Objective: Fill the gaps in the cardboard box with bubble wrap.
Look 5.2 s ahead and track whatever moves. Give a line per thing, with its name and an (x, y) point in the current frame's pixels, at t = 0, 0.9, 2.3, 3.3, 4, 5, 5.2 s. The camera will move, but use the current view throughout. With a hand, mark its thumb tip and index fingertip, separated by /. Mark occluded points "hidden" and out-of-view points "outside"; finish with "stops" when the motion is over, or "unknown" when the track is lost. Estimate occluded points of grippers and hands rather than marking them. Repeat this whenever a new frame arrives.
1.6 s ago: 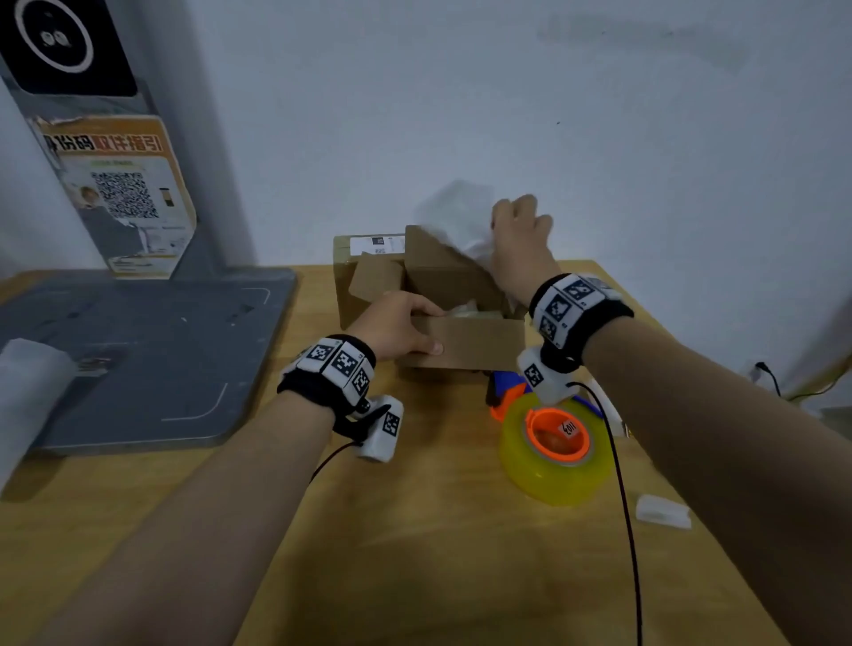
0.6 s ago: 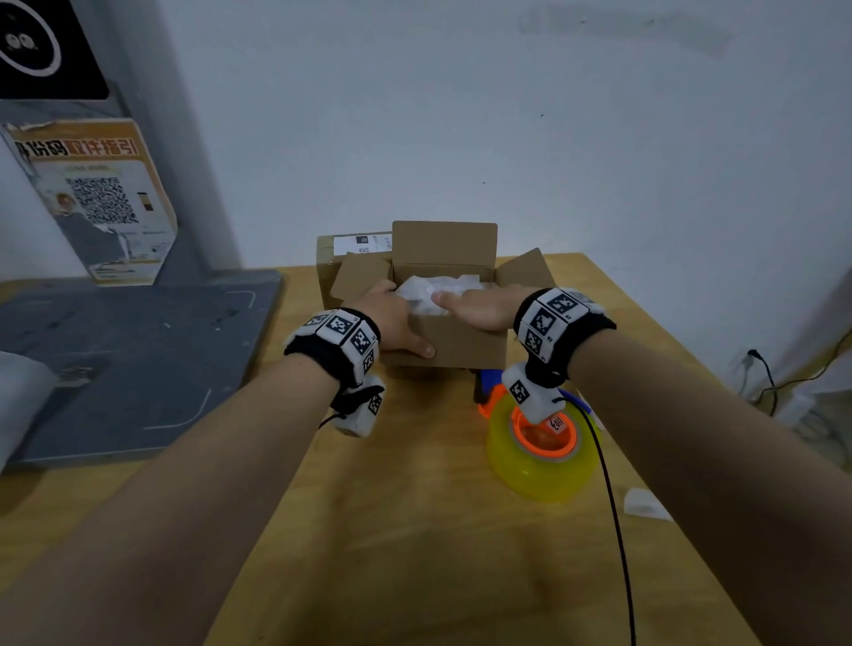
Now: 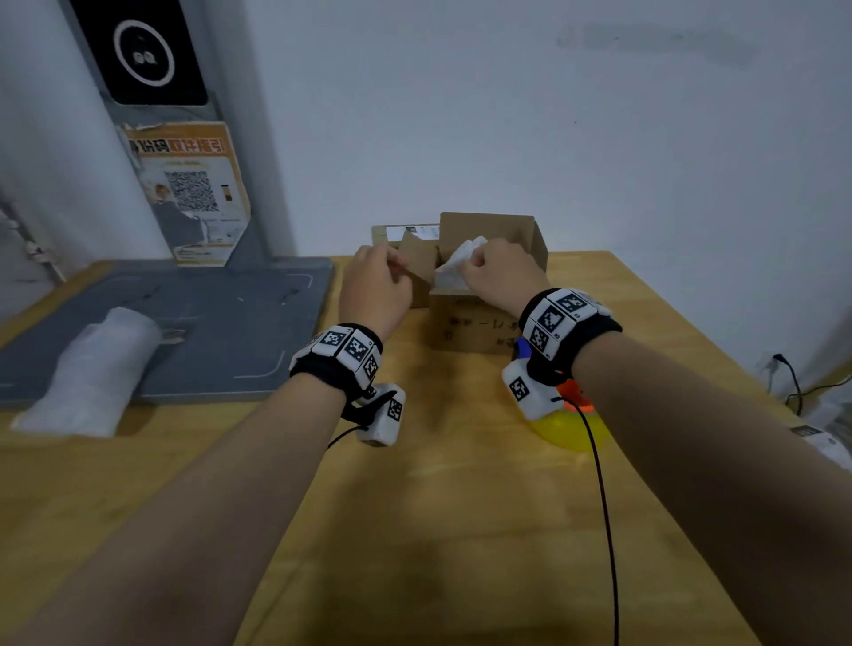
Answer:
small printed cardboard box: (482, 296) (468, 304) (468, 304) (468, 304) (423, 329) (412, 349) (412, 349)
white bubble wrap sheet: (93, 373) (93, 373) (475, 258) (446, 287) (424, 292) (404, 315) (410, 313)
left hand: (400, 275)/(405, 266) (187, 400)/(166, 406) (438, 204)/(452, 182) (425, 310)/(404, 331) (410, 341)/(388, 346) (387, 336)/(390, 302) (398, 326)/(352, 337)
right hand: (473, 261)/(486, 278) (309, 345)/(323, 372) (515, 268)/(503, 280) (469, 306)/(462, 313) (441, 345)/(443, 329) (435, 334)/(422, 312) (429, 329)/(418, 313)

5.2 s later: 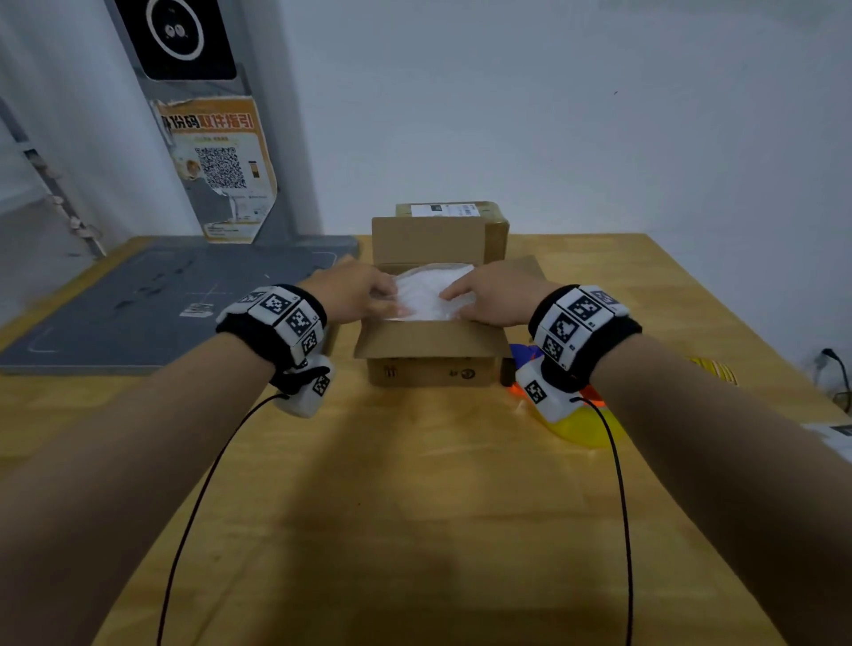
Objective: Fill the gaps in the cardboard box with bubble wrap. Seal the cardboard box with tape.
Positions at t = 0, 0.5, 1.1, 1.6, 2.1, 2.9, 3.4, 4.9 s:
blue and orange tape dispenser with yellow roll: (570, 406) (570, 406) (570, 406) (570, 406) (570, 406) (570, 406) (570, 406) (586, 354)
left hand: (418, 304)/(371, 315) (402, 360)/(386, 327) (407, 317)/(378, 291) (401, 303)/(393, 267) (370, 315)/(396, 313) (377, 293)/(368, 273) (409, 274)/(388, 197) (430, 293)/(418, 289)
right hand: (450, 309)/(439, 293) (462, 355)/(447, 310) (437, 316)/(441, 278) (461, 282)/(458, 260) (482, 307)/(461, 318) (469, 294)/(478, 272) (467, 289)/(461, 279) (603, 352)/(624, 357)

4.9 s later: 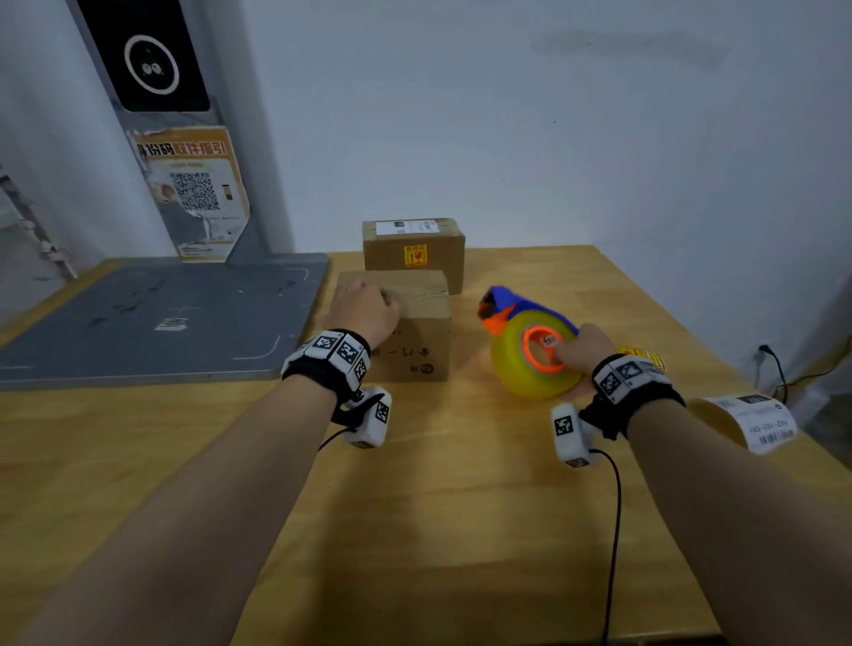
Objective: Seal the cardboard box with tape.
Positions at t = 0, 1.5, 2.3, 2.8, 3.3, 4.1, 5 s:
small printed cardboard box: (399, 325) (427, 338) stops
blue and orange tape dispenser with yellow roll: (531, 346) (435, 252) (452, 251) (443, 256) (432, 257) stops
left hand: (391, 296)/(381, 294) (378, 273)/(389, 277) (351, 281)/(350, 285) (341, 286)/(345, 292) (329, 311)/(345, 315) (338, 322)/(346, 335) (354, 300)/(365, 301)
right hand: (548, 344)/(567, 349) (487, 256)/(474, 209) (509, 255)/(492, 207) (485, 269)/(491, 251) (476, 268)/(484, 242) stops

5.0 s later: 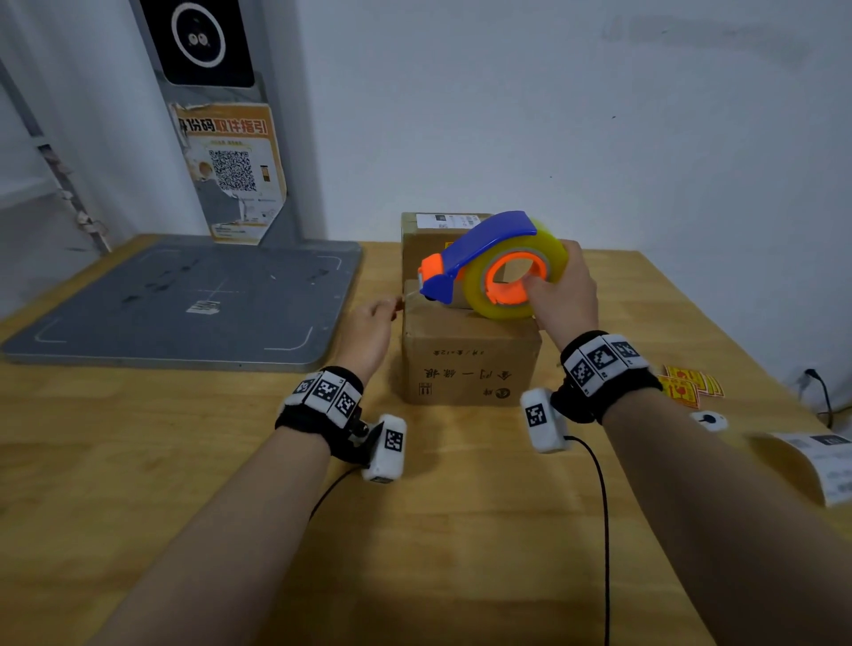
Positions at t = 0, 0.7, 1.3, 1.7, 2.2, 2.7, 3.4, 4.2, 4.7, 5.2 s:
small printed cardboard box: (469, 345) (452, 348) (472, 342) (476, 340) (475, 338) (476, 326) (480, 326) (483, 321) (497, 310) (492, 306)
blue and orange tape dispenser with yellow roll: (499, 266) (487, 268) (487, 263) (490, 259) (531, 287) (597, 328) (631, 377) (576, 414) (566, 411) (553, 390)
left hand: (396, 298)/(406, 299) (409, 287)/(382, 297) (497, 337)/(469, 316) (489, 329)/(464, 303) (493, 326)/(465, 301) (491, 321)/(463, 296) (491, 320)/(465, 295) (488, 322)/(461, 288) (501, 328)/(516, 333) (506, 322)/(507, 320)
right hand: (530, 273)/(543, 247) (510, 287)/(533, 255) (484, 280)/(513, 261) (486, 269)/(508, 252) (512, 265)/(535, 269) (586, 288)/(589, 301) (615, 344)/(620, 356) (549, 386)/(547, 383) (534, 376)/(535, 376) (515, 335)/(524, 352)

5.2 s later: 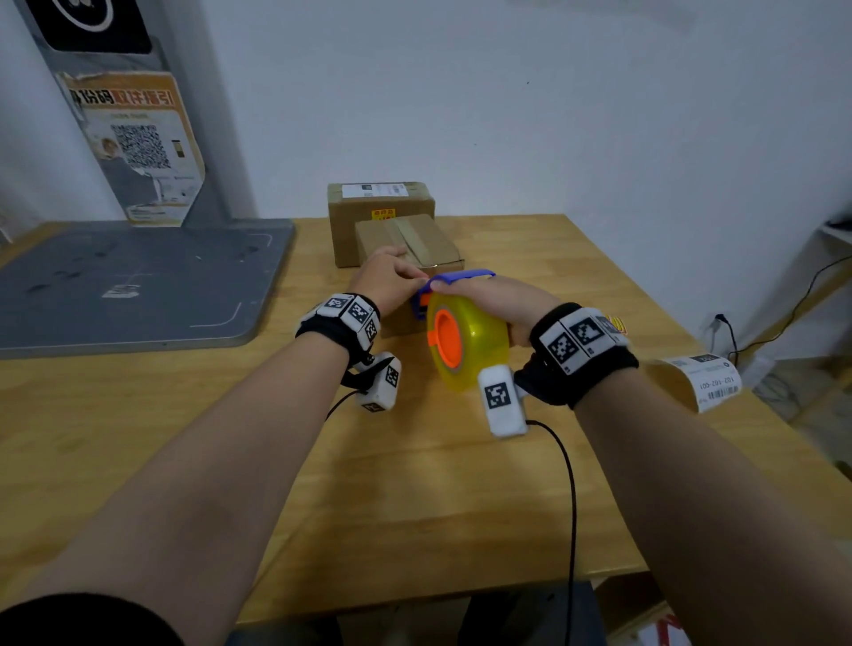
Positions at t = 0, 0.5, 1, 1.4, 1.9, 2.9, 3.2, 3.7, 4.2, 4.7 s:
small printed cardboard box: (410, 264) (407, 265) (405, 263) (408, 264) (411, 271) (383, 276) stops
blue and orange tape dispenser with yellow roll: (463, 333) (463, 325) (461, 326) (464, 344) (525, 304) (418, 253) (409, 258) (409, 261) (418, 259) (426, 260)
left hand: (425, 279)/(427, 278) (421, 275)/(427, 278) (423, 274)/(426, 277) (430, 284)/(430, 282) (418, 272)/(421, 256) (345, 204)/(359, 197) (354, 195)/(373, 203) (367, 218)/(365, 225) (369, 235)/(364, 237) (375, 225)/(371, 233)
right hand: (420, 283)/(440, 303) (423, 279)/(439, 302) (422, 279)/(441, 304) (432, 297)/(442, 322) (504, 272)/(510, 282) (430, 294)/(433, 287) (427, 305)/(430, 287) (432, 303)/(427, 286) (444, 279)/(430, 265) (451, 272)/(434, 263)

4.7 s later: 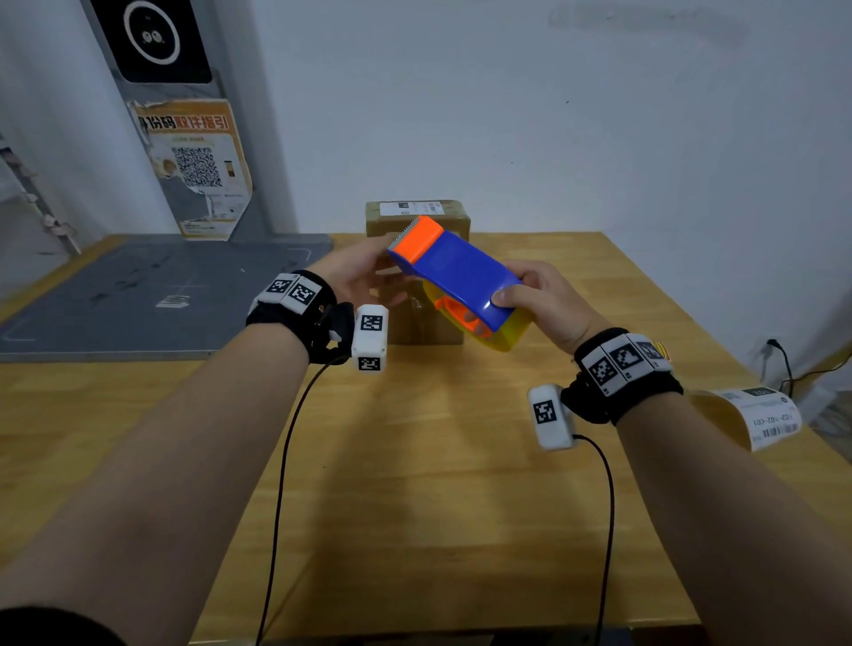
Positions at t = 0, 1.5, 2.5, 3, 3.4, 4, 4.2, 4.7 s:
small printed cardboard box: (421, 298) (421, 298) (421, 298) (412, 281) (411, 278) (414, 279) stops
blue and orange tape dispenser with yellow roll: (463, 282) (550, 262) (547, 277) (512, 278) (496, 284) (504, 288) (502, 290) (527, 280)
left hand: (413, 246)/(409, 254) (347, 254)/(355, 255) (361, 270)/(365, 274) (353, 261)/(351, 264) (448, 270)/(431, 256) (444, 276)/(427, 264) (445, 275)/(426, 265) (425, 258)/(412, 264)
right hand: (488, 296)/(470, 285) (548, 268)/(568, 269) (547, 280)/(563, 280) (504, 276)/(524, 281) (485, 276)/(512, 288) (477, 268)/(513, 278) (474, 263)/(506, 270) (518, 250)/(548, 270)

